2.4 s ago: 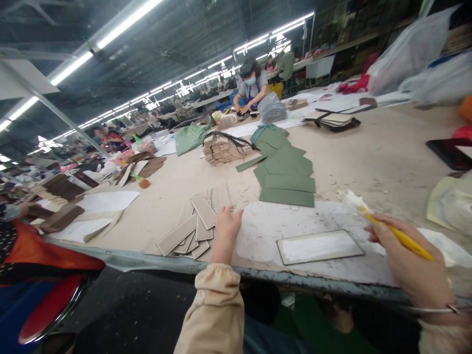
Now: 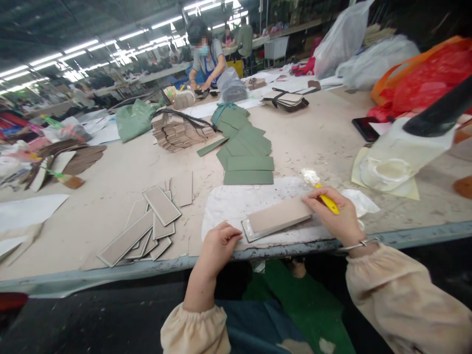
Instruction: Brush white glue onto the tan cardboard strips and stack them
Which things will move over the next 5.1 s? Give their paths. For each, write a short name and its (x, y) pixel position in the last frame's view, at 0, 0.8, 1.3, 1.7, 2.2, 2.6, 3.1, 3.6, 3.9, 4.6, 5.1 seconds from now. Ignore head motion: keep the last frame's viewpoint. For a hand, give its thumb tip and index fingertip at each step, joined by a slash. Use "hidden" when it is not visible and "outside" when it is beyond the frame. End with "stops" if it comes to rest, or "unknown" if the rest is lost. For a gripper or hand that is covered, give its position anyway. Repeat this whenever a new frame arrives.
yellow-handled glue brush: (322, 195) (309, 199) stops
left hand: (239, 235)/(243, 236) (244, 239)/(249, 240) (244, 238)/(249, 240) (244, 238)/(249, 240) (246, 238)/(250, 241) (244, 238)/(249, 234) (249, 237)/(253, 240) (250, 237)/(252, 241) (251, 235)/(253, 238) (252, 239)/(247, 222) (251, 240)/(243, 213)
right hand: (306, 200)/(310, 199) (296, 204)/(297, 203) stops

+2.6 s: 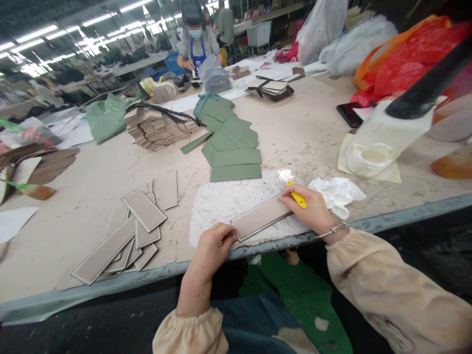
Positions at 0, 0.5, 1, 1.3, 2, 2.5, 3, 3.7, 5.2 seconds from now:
left hand: (234, 237)/(238, 233) (238, 236)/(243, 238) (239, 235)/(242, 239) (240, 234)/(243, 237) (242, 237)/(236, 220) (241, 238)/(231, 212) (241, 237)/(231, 212) (241, 238)/(233, 213) (243, 240)/(228, 210)

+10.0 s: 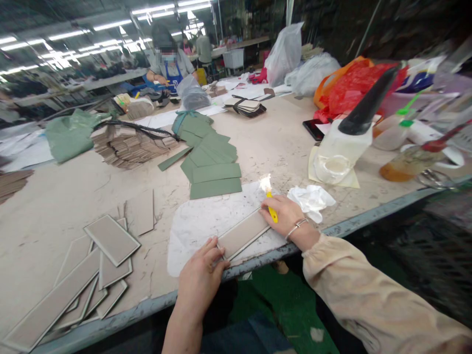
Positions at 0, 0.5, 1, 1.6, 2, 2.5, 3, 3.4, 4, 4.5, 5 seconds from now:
yellow-handled glue brush: (270, 203) (240, 239) (266, 222) (286, 203) (286, 198) (289, 194) (293, 192) (288, 198) (257, 224) (252, 234) (255, 231)
green strip with pale backing: (243, 236) (248, 231) (243, 237) (247, 234) (244, 238) (257, 237) (266, 242) (269, 245) (247, 261) (250, 268) (256, 275)
tan cardboard strip: (243, 235) (249, 231) (244, 236) (248, 234) (244, 239) (260, 238) (269, 243) (271, 246) (247, 264) (249, 271) (255, 278)
left hand: (222, 260)/(226, 255) (222, 259)/(224, 254) (221, 260)/(224, 254) (228, 256)/(223, 240) (229, 257)/(224, 260) (249, 260)/(236, 265) (258, 256)/(251, 271) (265, 258)/(261, 267) (232, 247)/(228, 259) (223, 243)/(222, 248) (227, 247)/(224, 260)
right hand: (264, 209)/(264, 209) (232, 265)/(235, 247) (256, 240)/(262, 228) (278, 213)/(277, 209) (276, 209)/(277, 203) (274, 200)/(282, 201) (285, 194)/(287, 195) (271, 203)/(282, 202) (239, 234)/(253, 226) (240, 240)/(246, 239) (241, 235)/(249, 234)

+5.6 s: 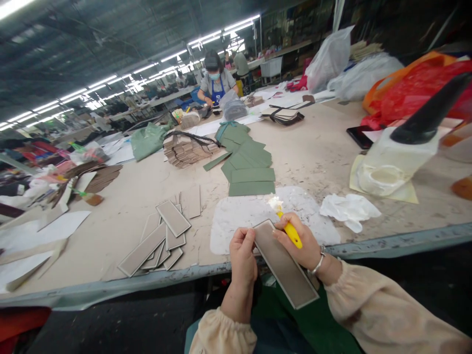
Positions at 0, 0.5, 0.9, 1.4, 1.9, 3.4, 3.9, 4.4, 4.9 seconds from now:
yellow-handled glue brush: (287, 225) (307, 212) (314, 206) (327, 202) (322, 206) (332, 206) (308, 214) (297, 220) (342, 207)
green strip with pale backing: (285, 265) (181, 252) hidden hidden hidden hidden hidden hidden hidden
tan cardboard strip: (285, 265) (180, 253) (167, 249) stops
green strip with pale backing: (251, 189) (251, 189) (251, 189) (256, 185) (253, 178) (290, 228) (285, 231) (283, 232) (288, 230)
green strip with pale backing: (252, 175) (252, 175) (252, 175) (252, 175) (251, 168) (250, 213) stops
left hand: (253, 229)/(252, 238) (160, 220)/(163, 226) (207, 201)/(203, 198) (241, 191)/(244, 183) (238, 190)/(241, 183) (262, 226)/(264, 222) (259, 242)/(265, 242) (261, 243)/(266, 244) (260, 245)/(266, 246)
right hand: (276, 231)/(283, 227) (292, 217)/(301, 215) (301, 209)/(308, 208) (312, 206)/(318, 206) (310, 210)/(314, 209) (335, 206)/(330, 204) (305, 209)/(303, 215) (292, 217)/(292, 222) (337, 203)/(338, 208)

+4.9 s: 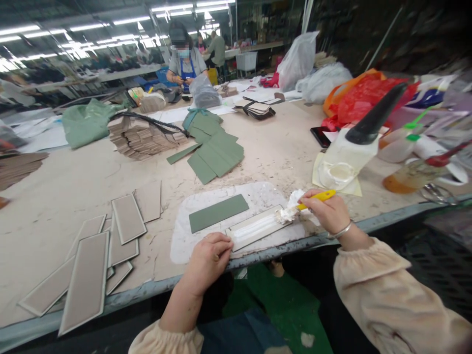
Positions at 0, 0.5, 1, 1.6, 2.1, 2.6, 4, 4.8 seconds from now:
yellow-handled glue brush: (307, 204) (264, 223) (313, 201) (299, 203) (268, 216) (321, 197) (270, 221) (269, 218)
right hand: (302, 200)/(303, 204) (259, 218)/(260, 222) (308, 196)/(307, 201) (297, 198)/(294, 204) (266, 210)/(265, 216) (316, 192)/(313, 197) (265, 218)/(266, 222) (266, 213)/(265, 217)

